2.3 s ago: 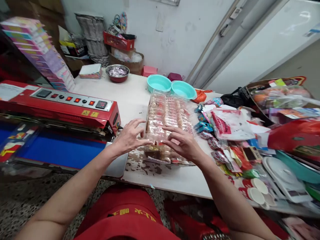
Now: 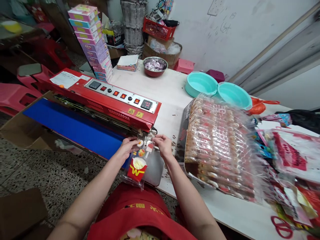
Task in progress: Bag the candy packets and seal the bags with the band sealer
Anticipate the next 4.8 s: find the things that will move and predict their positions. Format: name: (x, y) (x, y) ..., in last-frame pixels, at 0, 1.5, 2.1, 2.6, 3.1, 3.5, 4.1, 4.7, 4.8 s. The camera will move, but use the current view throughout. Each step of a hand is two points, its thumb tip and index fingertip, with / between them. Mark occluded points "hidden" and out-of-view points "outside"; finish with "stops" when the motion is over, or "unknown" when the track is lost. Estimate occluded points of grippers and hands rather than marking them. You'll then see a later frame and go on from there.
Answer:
clear bag of fries-shaped candy: (138, 162) (46, 124) hidden hidden hidden hidden hidden hidden hidden
clear bag of fries-shaped candy: hidden (165, 179) (132, 158) (98, 142) (98, 142) (98, 142) hidden hidden hidden
clear bag of fries-shaped candy: hidden hidden hidden (219, 164) (186, 184) (149, 171) (117, 149) (75, 149) (75, 149)
left hand: (142, 140)/(138, 138) (162, 143)/(159, 143) (132, 137)/(129, 136) (140, 144)/(137, 139) (181, 142)/(178, 140) (150, 136)/(148, 140) (117, 131)/(110, 128) (178, 156)/(168, 132) (182, 153)/(174, 130)
right hand: (151, 137)/(156, 136) (176, 149)/(176, 148) (149, 134)/(153, 134) (213, 154)/(216, 158) (196, 153)/(195, 151) (160, 147)/(162, 146) (175, 145)/(184, 137) (240, 157)/(242, 156) (222, 155)/(223, 153)

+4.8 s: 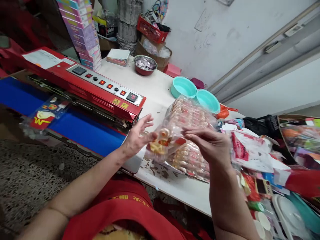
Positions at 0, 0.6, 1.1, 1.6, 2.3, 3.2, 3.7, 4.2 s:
clear bag of fries-shaped candy: (166, 142) (121, 148) (119, 149) (118, 151) (109, 139) (38, 108) (38, 108) hidden
clear bag of fries-shaped candy: hidden hidden hidden hidden hidden hidden (123, 142) (101, 133)
left hand: (156, 134)/(153, 118) (133, 125)/(131, 129) (133, 143)/(126, 130) (129, 131)/(127, 133) (112, 125)/(107, 125) (153, 125)/(151, 124) (130, 127)/(128, 130) (102, 118)/(95, 116)
right hand: (185, 135)/(186, 134) (140, 135)/(142, 135) (137, 135)/(138, 136) (134, 137)/(136, 136) (141, 127)/(147, 124) (163, 133)/(163, 132) (138, 131)/(141, 130) (168, 131)/(176, 126)

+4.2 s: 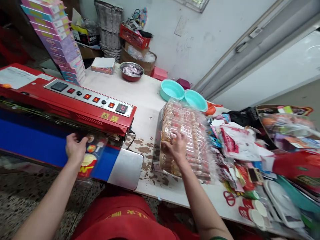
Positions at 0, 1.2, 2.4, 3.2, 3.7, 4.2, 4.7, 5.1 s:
clear bag of fries-shaped candy: (90, 158) outside hidden hidden hidden hidden hidden hidden
clear bag of fries-shaped candy: hidden (138, 167) (128, 175) (103, 161) (59, 149) (59, 149) (59, 149) hidden
clear bag of fries-shaped candy: hidden hidden hidden hidden (178, 136) (142, 165) (121, 170) (97, 162)
left hand: (91, 136)/(82, 134) (132, 156)/(128, 152) (127, 145)/(125, 148) (103, 142)/(99, 140) (115, 145)/(112, 140) (143, 136)/(142, 137) (123, 141)/(121, 143) (99, 138)/(93, 137)
right hand: (163, 139)/(169, 132) (149, 159)/(156, 155) (138, 149)/(142, 149) (134, 137)/(139, 135) (180, 134)/(182, 136) (155, 144)/(155, 144) (133, 144)/(137, 142) (146, 134)/(155, 127)

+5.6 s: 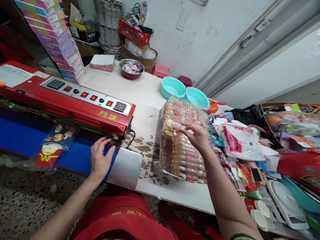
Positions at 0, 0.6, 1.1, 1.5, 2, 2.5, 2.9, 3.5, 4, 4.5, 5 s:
clear bag of fries-shaped candy: (175, 128) (133, 169) (110, 166) (85, 156) (36, 143) (36, 143) (36, 143) hidden hidden hidden hidden
clear bag of fries-shaped candy: hidden hidden hidden hidden (176, 122) (142, 162) (124, 172) (124, 168) (120, 169) (117, 169) (119, 163)
left hand: (113, 146)/(111, 140) (135, 138)/(134, 141) (116, 142)/(112, 142) (85, 135)/(70, 131) (114, 147)/(112, 143) (145, 137)/(143, 128) (124, 136)/(123, 141) (122, 168)/(122, 159) (113, 169)/(118, 159) (114, 169)/(119, 160) (94, 166)/(93, 161)
right hand: (180, 129)/(182, 131) (147, 146)/(148, 146) (124, 138)/(130, 138) (168, 128)/(175, 123) (183, 119)/(184, 121) (158, 140)/(158, 140) (134, 145)/(138, 144) (146, 140)/(144, 144) (143, 147)/(142, 156) (135, 160)/(139, 160) (141, 154)/(147, 155)

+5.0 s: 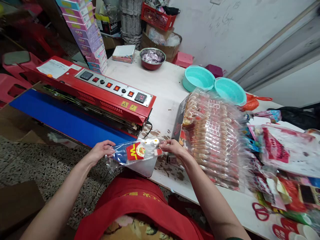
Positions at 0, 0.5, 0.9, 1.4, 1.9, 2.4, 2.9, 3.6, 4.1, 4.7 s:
clear bag of fries-shaped candy: (137, 151) (137, 151) (136, 153) (136, 152) (139, 151) (141, 152) (141, 152) (138, 165) (134, 158) (105, 137)
left hand: (115, 151)/(114, 146) (114, 152)/(109, 140) (135, 161)/(136, 147) (135, 163)/(136, 147) (136, 161)/(138, 144) (137, 152)/(140, 149) (142, 148)/(143, 149) (147, 138)/(144, 138) (138, 131)/(135, 132) (105, 121)/(94, 116)
right hand: (159, 146)/(164, 148) (159, 146)/(162, 144) (142, 150)/(141, 147) (149, 147)/(150, 147) (153, 143)/(158, 136) (146, 152)/(159, 139) (146, 153)/(157, 139) (152, 147)/(153, 147) (147, 134)/(151, 132) (200, 117)/(207, 110)

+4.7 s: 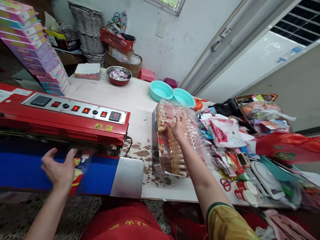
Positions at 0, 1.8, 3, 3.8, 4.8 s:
clear bag of fries-shaped candy: (169, 124) (91, 176) outside hidden hidden
clear bag of fries-shaped candy: hidden hidden (138, 184) hidden outside
clear bag of fries-shaped candy: hidden hidden hidden (169, 114) (137, 172)
left hand: (75, 151)/(58, 149) (84, 152)/(75, 152) (130, 145)/(129, 148) unknown
right hand: (170, 124)/(173, 118) (148, 130)/(154, 123) (142, 153)/(143, 151) (165, 117)/(169, 112) (145, 150)/(145, 148)

